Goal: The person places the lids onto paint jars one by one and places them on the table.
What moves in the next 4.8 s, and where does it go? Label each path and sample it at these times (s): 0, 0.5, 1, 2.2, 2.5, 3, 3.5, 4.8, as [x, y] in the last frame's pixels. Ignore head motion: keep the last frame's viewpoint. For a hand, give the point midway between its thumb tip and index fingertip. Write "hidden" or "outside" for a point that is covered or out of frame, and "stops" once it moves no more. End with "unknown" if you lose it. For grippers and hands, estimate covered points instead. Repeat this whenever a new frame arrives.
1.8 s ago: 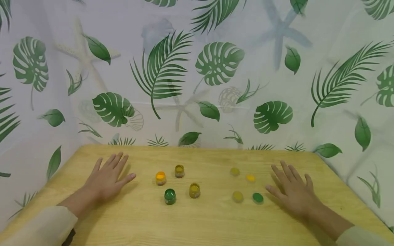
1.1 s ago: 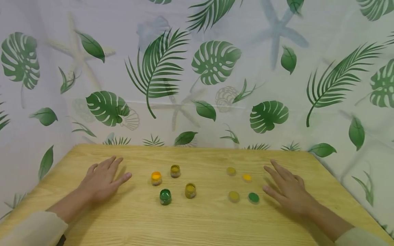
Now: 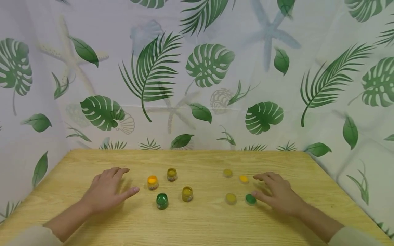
green paint jar: [162, 201] [162, 201] [162, 201] [161, 202] [162, 202] [179, 206] [185, 215] [187, 218]
green jar lid: [251, 199] [251, 199] hidden [250, 198] [250, 198] [251, 199] [250, 200] [224, 203]
left hand: [145, 173] [162, 188] [174, 198] [171, 199] [172, 200] [184, 203] [192, 209] [192, 212]
right hand: [254, 179] [248, 182] [244, 184] [252, 194] [252, 193] [252, 194] [252, 195] [228, 197]

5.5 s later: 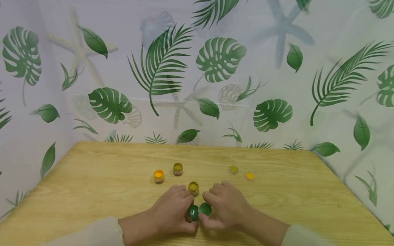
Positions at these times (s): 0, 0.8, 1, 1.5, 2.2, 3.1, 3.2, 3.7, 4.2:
green jar lid: [206, 209] [199, 213] [199, 212] [197, 209] [198, 209] [197, 209] [197, 209] [198, 210] [200, 212]
right hand: [211, 202] [206, 209] [206, 209] [204, 200] [206, 204] [204, 202] [204, 202] [206, 204] [205, 207]

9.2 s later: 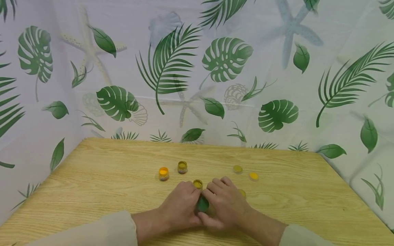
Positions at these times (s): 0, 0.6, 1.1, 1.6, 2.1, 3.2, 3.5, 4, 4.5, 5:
green paint jar: hidden hidden hidden hidden hidden [232, 208] [243, 206] hidden hidden hidden
green jar lid: [203, 204] [203, 205] [204, 208] [204, 209] [208, 211] [232, 206] [244, 204] hidden hidden hidden
olive-yellow paint jar: [198, 184] [198, 184] [198, 184] [198, 184] [198, 184] [198, 184] [198, 184] [199, 186] [200, 189] [191, 200]
left hand: [210, 204] [210, 204] [209, 207] [210, 207] [208, 209] [199, 191] [202, 187] [204, 186] [202, 187] [196, 197]
right hand: [207, 198] [209, 199] [208, 202] [208, 203] [211, 202] [234, 198] [243, 197] [260, 197] [265, 191] [269, 187]

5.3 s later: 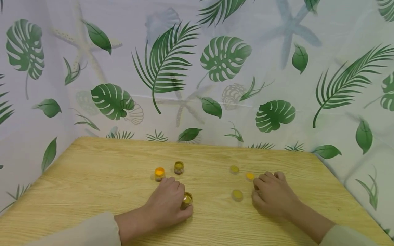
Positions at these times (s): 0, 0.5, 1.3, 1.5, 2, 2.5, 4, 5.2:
olive-yellow paint jar: [187, 200] [189, 203] [191, 206] [190, 206] [193, 207] [194, 206] hidden [196, 200]
olive-yellow jar lid: [238, 195] [236, 195] [237, 195] [236, 195] [231, 197] [213, 199] [197, 201] [197, 198]
left hand: [192, 197] [194, 200] [196, 203] [194, 203] [197, 203] [197, 202] [201, 201] [202, 197]
right hand: [257, 186] [240, 190] [240, 191] [241, 191] [235, 193] [219, 194] [205, 196] [203, 192]

